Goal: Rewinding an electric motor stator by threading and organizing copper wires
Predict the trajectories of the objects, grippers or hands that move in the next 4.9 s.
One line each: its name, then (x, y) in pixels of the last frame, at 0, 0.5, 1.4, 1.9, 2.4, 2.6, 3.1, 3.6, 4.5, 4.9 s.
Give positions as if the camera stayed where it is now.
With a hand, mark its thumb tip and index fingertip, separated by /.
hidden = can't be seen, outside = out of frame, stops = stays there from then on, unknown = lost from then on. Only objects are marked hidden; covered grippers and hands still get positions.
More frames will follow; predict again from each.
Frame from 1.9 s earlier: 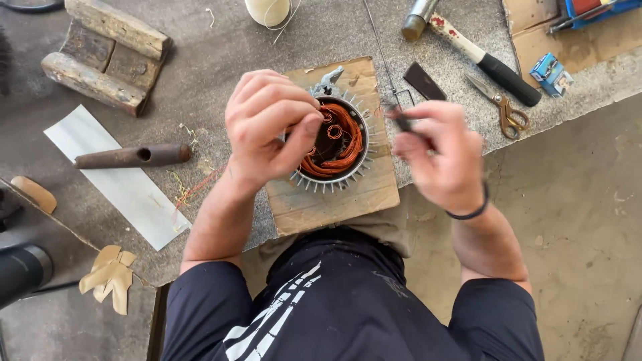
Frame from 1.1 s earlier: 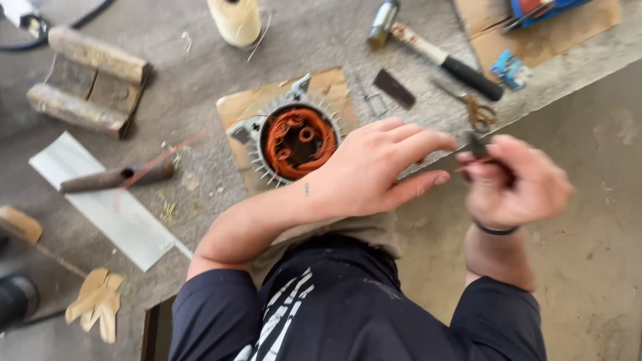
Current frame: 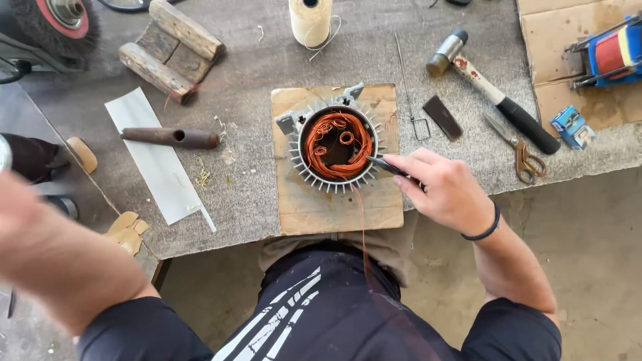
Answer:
red-handled pliers: (393, 169) (408, 141) (374, 147) (380, 145) (492, 133) (419, 150) (384, 128) (374, 105) (447, 132) (415, 127)
thin copper wire lead: (226, 82) (226, 82) (226, 82) (226, 82) (226, 82) (226, 82) (238, 124) (249, 160) (171, 254) (234, 113)
left hand: (21, 156)/(39, 142) (300, 170)/(307, 157) outside/(56, 130) (205, 116)/(208, 104) (299, 152)/(307, 146) (327, 111)/(341, 97) (362, 120)/(365, 108) (345, 104)/(345, 84) (292, 8)/(300, 66) (360, 115)/(365, 107)
right hand: (397, 172)/(387, 155) (412, 147)/(408, 130) (384, 154)/(369, 139) (379, 150)/(377, 135) (485, 137)/(494, 119) (429, 148)/(423, 135) (394, 138)/(385, 124) (378, 112)/(376, 98) (446, 142)/(453, 125) (407, 131)/(414, 117)

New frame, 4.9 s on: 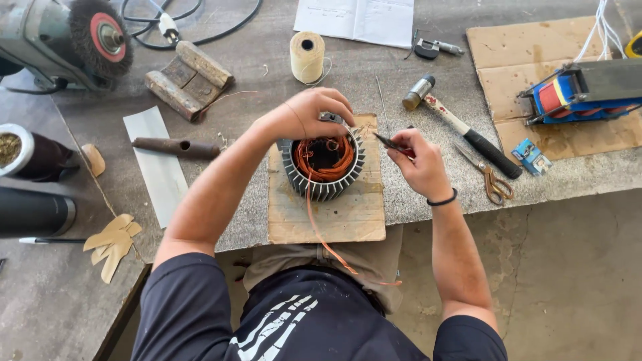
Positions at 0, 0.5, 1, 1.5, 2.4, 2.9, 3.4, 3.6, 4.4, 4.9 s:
red-handled pliers: (394, 145) (377, 136) stops
thin copper wire lead: (246, 93) (260, 114) (251, 95) (266, 114) (265, 108) (260, 100) (258, 110) (261, 99) (254, 108) (255, 99)
left hand: (346, 126)/(350, 121) (362, 131)/(366, 129) (362, 148)/(356, 141) (363, 146)/(357, 136) (365, 144)/(358, 137) (364, 145)/(357, 138) (362, 136)/(355, 131) stops
right hand: (388, 149)/(394, 137) (363, 143)/(367, 137) (368, 147)/(373, 150) (368, 145)/(370, 141) (370, 146)/(370, 144) (377, 150)/(377, 153) (372, 151)/(365, 145) (357, 146)/(364, 137) (369, 134)/(370, 135) (376, 125)/(374, 126)

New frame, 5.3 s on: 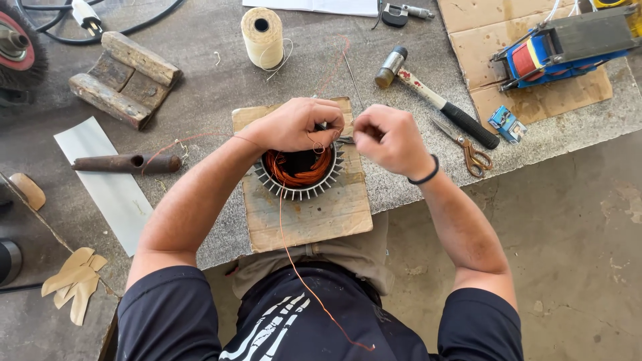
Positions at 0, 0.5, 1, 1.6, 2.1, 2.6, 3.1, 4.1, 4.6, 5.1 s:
thin copper wire lead: (209, 134) (212, 126) (204, 136) (188, 138) hidden hidden hidden hidden (201, 195) hidden
left hand: (339, 137)/(329, 135) (339, 137)/(327, 138) (341, 137)/(329, 139) (303, 81)/(299, 85) (336, 162)/(328, 143) (335, 156)/(329, 143) (349, 139)/(348, 141) (347, 159)/(347, 161) (351, 158)/(346, 169) outside/(272, 32)
right hand: (353, 132)/(357, 136) (373, 130)/(373, 131) (423, 128)/(426, 135) (314, 146)/(320, 141) (342, 140)/(344, 142) (364, 144)/(364, 150) (366, 142)/(362, 144) (346, 183)/(356, 155) (442, 158)/(436, 166) (394, 155)/(398, 154)

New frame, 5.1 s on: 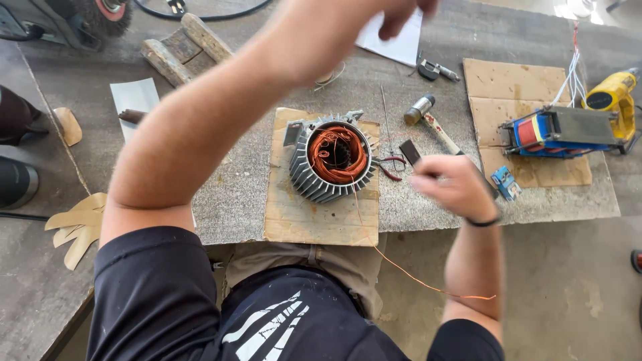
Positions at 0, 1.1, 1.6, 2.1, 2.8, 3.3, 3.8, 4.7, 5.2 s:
red-handled pliers: (387, 164) (405, 145) (372, 124) (369, 123) (365, 121) (368, 119) (366, 116) (363, 109) (389, 63)
left hand: (423, 2)/(410, 33) (351, 130)/(353, 123) (352, 129)/(354, 123) (358, 143)/(368, 138) (347, 138)/(345, 133) (348, 129)/(346, 125) (331, 74)/(332, 74) (334, 132)/(335, 133) (318, 124)/(323, 114)
right hand: (425, 176)/(428, 175) (415, 134)/(412, 121) (368, 132)/(367, 121) (588, 112)/(564, 101) (366, 127)/(366, 121) (368, 128)/(369, 120) unknown

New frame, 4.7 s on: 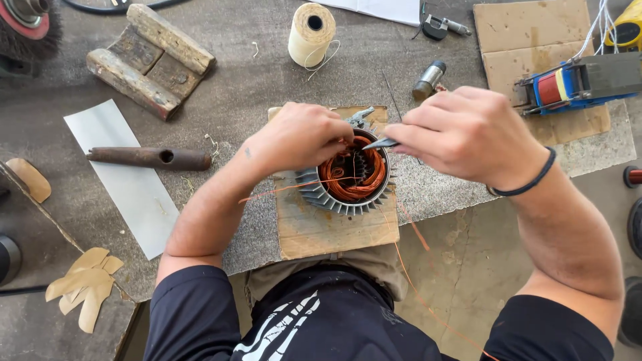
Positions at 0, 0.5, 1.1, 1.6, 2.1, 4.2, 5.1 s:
red-handled pliers: (386, 143) (416, 82) (362, 116) (358, 133) hidden (401, 166) (357, 156)
thin copper wire lead: (286, 188) (286, 188) (286, 188) (286, 188) (286, 188) hidden (320, 148)
left hand: (342, 147)/(343, 146) (323, 143)/(328, 132) (326, 151)/(332, 126) (329, 149)/(335, 129) (328, 130)/(328, 114) (340, 177)/(332, 170) (330, 155)/(330, 153)
right hand: (393, 143)/(392, 131) (404, 95)/(405, 76) (358, 124)/(353, 113) (352, 144)/(348, 130) outside/(612, 18) (419, 152)/(416, 151) (366, 162)/(364, 148)

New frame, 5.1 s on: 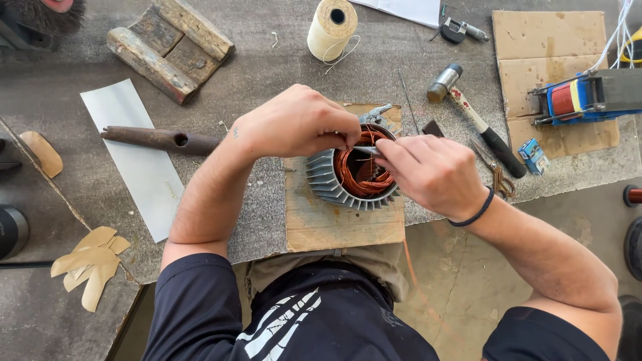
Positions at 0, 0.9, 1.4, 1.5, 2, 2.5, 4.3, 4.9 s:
red-handled pliers: (373, 151) (378, 149) (487, 91) (622, 26) (495, 100) (419, 145) (446, 150) (446, 150)
finned motor stator with copper windings: (359, 168) (359, 168) (364, 166) (364, 166) (373, 169) (373, 169) (373, 169) (367, 159)
thin copper wire lead: (336, 140) (323, 139) (269, 127) (254, 124) (140, 99) (304, 94) hidden hidden
left hand: (346, 149)/(347, 146) (351, 151)/(355, 142) (377, 143)/(371, 136) (382, 140)/(356, 138) (194, 95)/(228, 92) (229, 77)/(237, 60) (485, 112)/(464, 145) outside/(359, 31)
right hand: (382, 158)/(381, 144) (386, 156)/(386, 142) (472, 94)/(477, 71) (580, 98)/(595, 78) (537, 118)/(551, 114) (413, 153)/(417, 129) outside (371, 185)/(376, 102)

